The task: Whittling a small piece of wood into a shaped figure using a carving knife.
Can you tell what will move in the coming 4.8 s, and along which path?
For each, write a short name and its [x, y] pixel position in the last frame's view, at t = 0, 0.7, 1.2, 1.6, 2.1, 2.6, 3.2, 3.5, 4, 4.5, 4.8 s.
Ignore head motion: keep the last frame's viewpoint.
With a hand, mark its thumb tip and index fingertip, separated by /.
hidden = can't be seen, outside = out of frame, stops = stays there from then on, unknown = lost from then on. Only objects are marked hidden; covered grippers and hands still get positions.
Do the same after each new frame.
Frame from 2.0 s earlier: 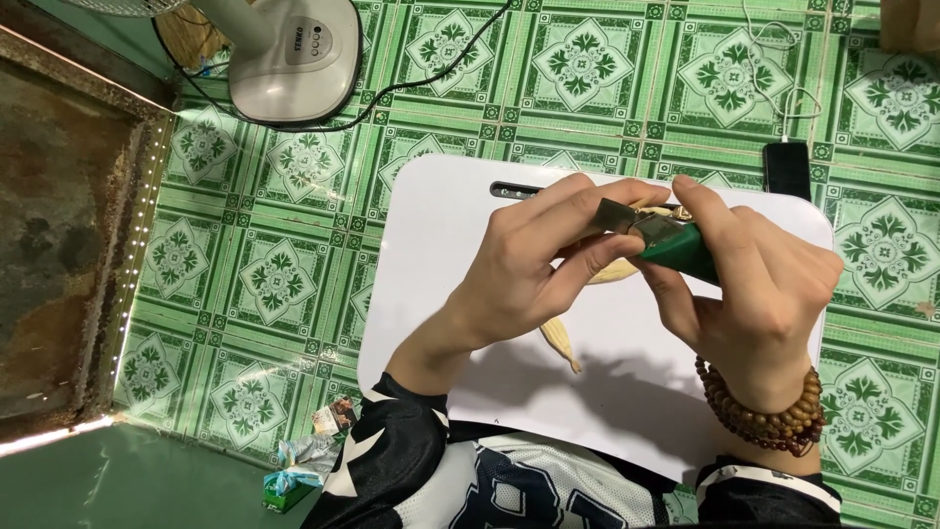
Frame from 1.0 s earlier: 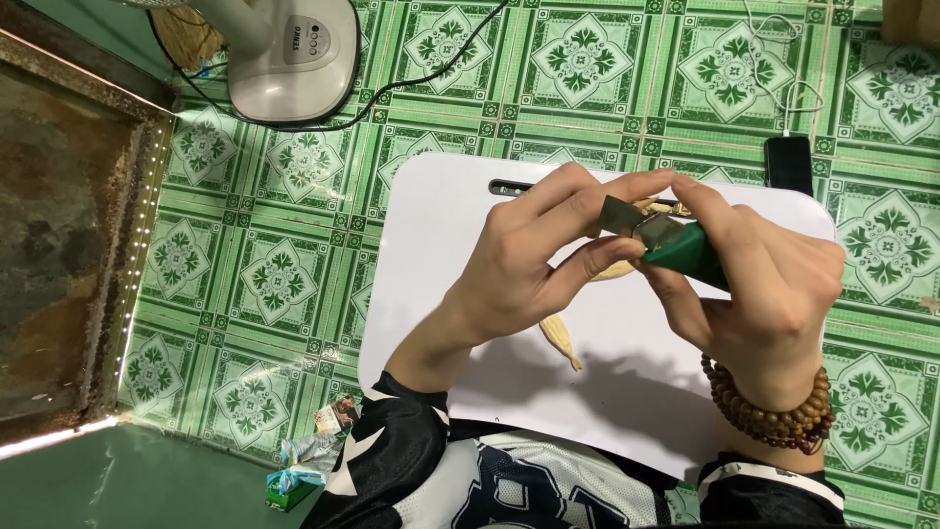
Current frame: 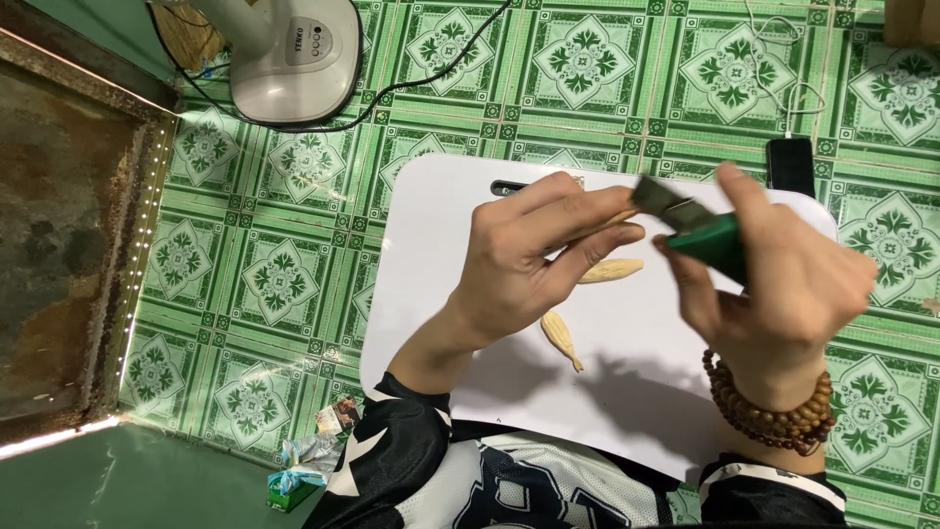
green utility knife: [708, 238] [764, 234] [752, 236] [678, 254] [678, 252] [678, 249] [677, 256] [680, 258] [737, 248] [703, 247] [677, 250]
tapered pale wood piece: [599, 228] [597, 209] [590, 213] [592, 224] [612, 209] [615, 207] [617, 218] [601, 230] [595, 222] [598, 216] [594, 235]
left hand: [629, 241]/[636, 204] [623, 226]/[638, 173] [623, 231]/[636, 176] [610, 230]/[629, 190] [633, 248]/[649, 164] [640, 241]/[649, 179] [639, 247]/[636, 191] [633, 252]/[627, 204] [628, 237]/[630, 192] [608, 232]/[649, 182] [622, 266]/[666, 167]
right hand: [673, 216]/[720, 166] [707, 218]/[766, 163] [694, 231]/[753, 168] [642, 245]/[680, 188] [642, 242]/[679, 185] [642, 231]/[692, 173] [645, 231]/[695, 181] [643, 236]/[698, 183] [680, 229]/[739, 176] [651, 244]/[702, 182] [640, 246]/[672, 189]

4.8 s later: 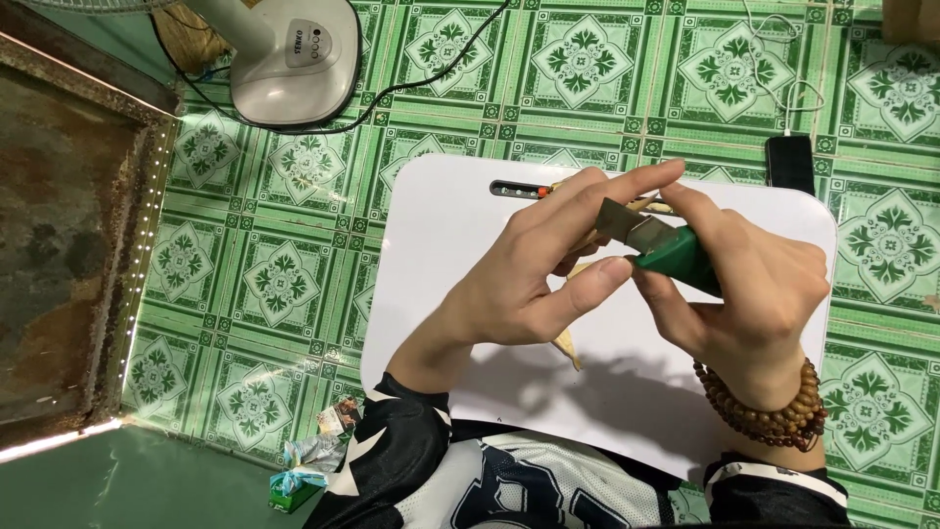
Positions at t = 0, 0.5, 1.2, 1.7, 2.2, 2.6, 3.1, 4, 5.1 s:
green utility knife: [674, 250] [670, 255] [674, 254] [709, 253] [675, 255] [689, 248] [729, 243] [677, 256] [675, 260]
tapered pale wood piece: [590, 235] [590, 242] [582, 245] [583, 231] [583, 247] [582, 242] [582, 228] [565, 255] [568, 257]
left hand: [618, 266]/[662, 167] [634, 265]/[669, 195] [635, 259]/[659, 218] [610, 241]/[647, 199] [621, 255]/[656, 191] [624, 245]/[651, 205] [610, 242]/[616, 194] [609, 267]/[603, 219] [625, 269]/[612, 222]
right hand: [637, 246]/[669, 189] [630, 249]/[665, 188] [632, 234]/[686, 181] [658, 246]/[712, 187] [637, 245]/[673, 193] [652, 232]/[690, 183] [671, 233]/[730, 175] [641, 245]/[675, 190] [637, 252]/[669, 194]

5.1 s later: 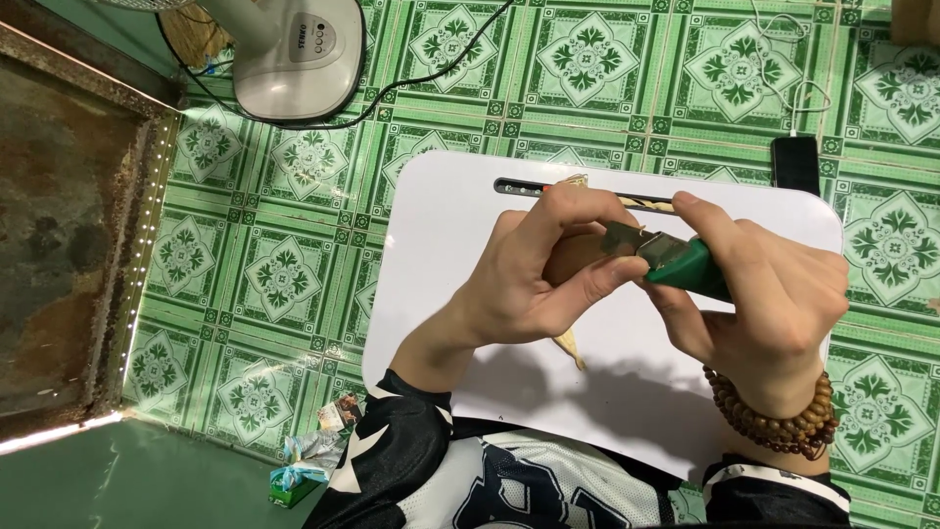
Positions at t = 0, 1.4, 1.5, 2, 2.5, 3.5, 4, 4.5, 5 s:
green utility knife: [683, 262] [738, 234] [741, 237] [688, 250] [690, 252] [686, 247] [688, 246] [741, 244] [806, 259]
tapered pale wood piece: [576, 257] [578, 247] [579, 238] [599, 232] [599, 234] [598, 230] [598, 229] [597, 225] [617, 226]
left hand: [633, 270]/[621, 222] [630, 263]/[622, 222] [631, 254]/[619, 205] [623, 255]/[670, 168] [635, 246]/[658, 198] [641, 244]/[659, 191] [640, 247]/[649, 196] [643, 250]/[646, 179] [648, 246]/[644, 202]
right hand: [645, 252]/[678, 194] [687, 220]/[741, 166] [687, 227]/[742, 170] [650, 241]/[687, 185] [654, 237]/[703, 175] [651, 233]/[702, 173] [660, 233]/[709, 172] [682, 229]/[746, 176] [718, 236]/[735, 197]

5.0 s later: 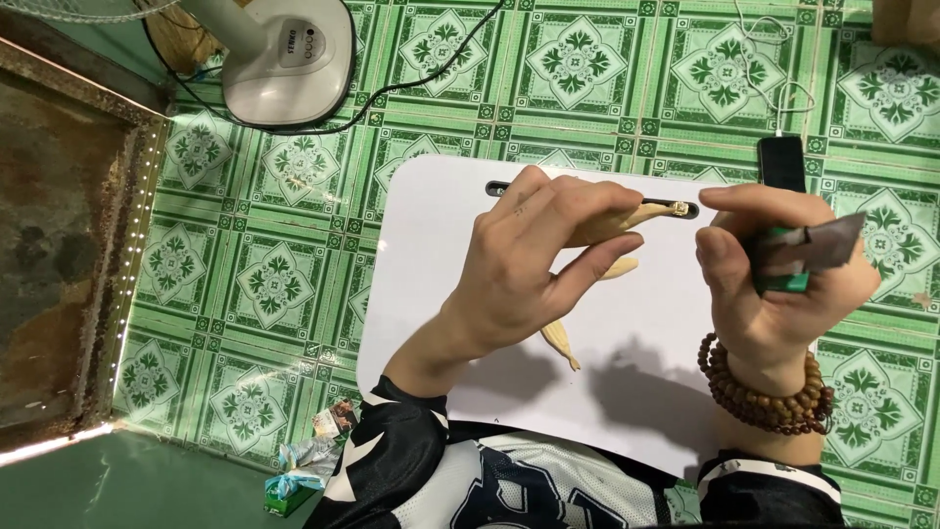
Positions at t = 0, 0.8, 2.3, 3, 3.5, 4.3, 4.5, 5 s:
green utility knife: [790, 253] [721, 237] [669, 243] [690, 246] [787, 254] [795, 289] [786, 261] [678, 237]
tapered pale wood piece: [605, 225] [589, 210] [584, 223] [593, 215] [617, 232] [629, 242] [622, 229] [601, 214]
left hand: [636, 244]/[630, 200] [617, 228]/[615, 178] [624, 228]/[634, 189] [631, 243]/[632, 169] [641, 257]/[641, 209] [645, 266]/[650, 226] [634, 250]/[644, 207] [592, 229]/[637, 186]
right hand: [704, 233]/[720, 194] [652, 250]/[695, 176] [640, 224]/[682, 170] [649, 225]/[699, 175] [692, 238]/[719, 198] [701, 249]/[732, 234] [696, 246]/[732, 206] [631, 236]/[661, 187]

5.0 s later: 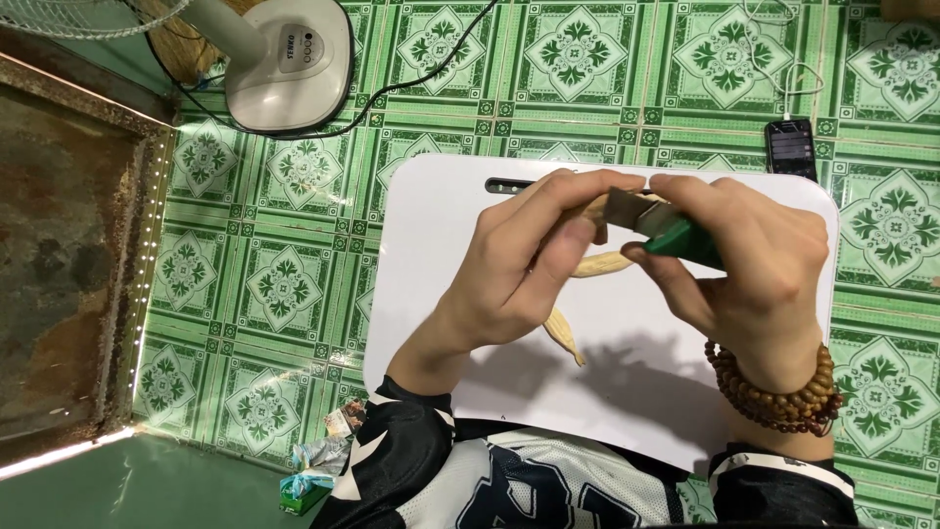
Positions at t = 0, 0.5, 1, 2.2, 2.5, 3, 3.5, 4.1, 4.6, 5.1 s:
green utility knife: [676, 232] [656, 238] [665, 231] [660, 234] [652, 245] [655, 243] [658, 237] [698, 230] [762, 239] [763, 238]
tapered pale wood piece: [593, 212] [578, 231] [577, 233] [578, 220] [576, 232] [574, 242] [570, 242] [574, 239] [595, 224] [605, 226]
left hand: [584, 227]/[629, 182] [612, 258]/[636, 179] [622, 244]/[636, 182] [608, 262]/[626, 142] [615, 262]/[625, 181] [625, 255]/[638, 180] [627, 251]/[640, 186] [621, 242]/[624, 206] [611, 245]/[632, 164] [613, 256]/[636, 197]
right hand: [629, 232]/[657, 181] [625, 242]/[642, 190] [637, 216]/[661, 169] [623, 230]/[645, 180] [619, 249]/[635, 194] [618, 235]/[640, 189] [623, 220]/[655, 170] [665, 216]/[718, 151] [666, 215]/[693, 180] [678, 211]/[696, 200]

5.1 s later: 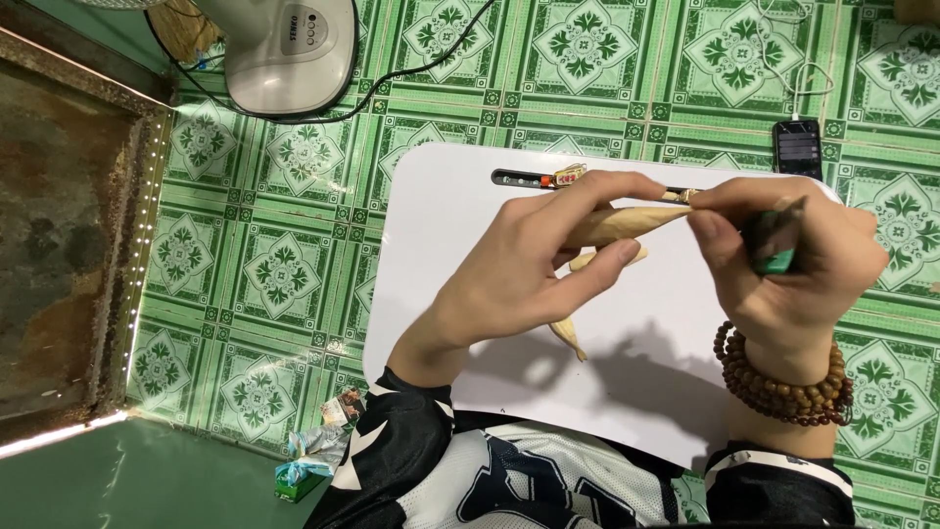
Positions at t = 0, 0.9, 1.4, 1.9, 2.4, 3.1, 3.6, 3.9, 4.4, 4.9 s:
green utility knife: [775, 240] [760, 261] [787, 233] [817, 252] [716, 233] [660, 236] [660, 230] [674, 229] [668, 229] [682, 229]
tapered pale wood piece: [617, 223] [603, 216] [618, 210] [632, 214] [618, 207] [610, 211] [624, 200] [612, 208] [641, 194] [618, 212]
left hand: [624, 254]/[651, 194] [618, 245]/[639, 183] [625, 239]/[653, 181] [623, 242]/[665, 192] [643, 240]/[651, 170] [620, 257]/[655, 185] [640, 243]/[661, 177] [649, 238]/[647, 186] [649, 242]/[674, 165] [657, 238]/[666, 185]
right hand: [690, 210]/[708, 199] [681, 217]/[709, 181] [698, 205]/[716, 176] [722, 209]/[748, 190] [652, 249]/[684, 186] [640, 239]/[657, 178] [615, 217]/[669, 168] [629, 209]/[686, 162] [636, 201]/[675, 166] [666, 189]/[699, 165]

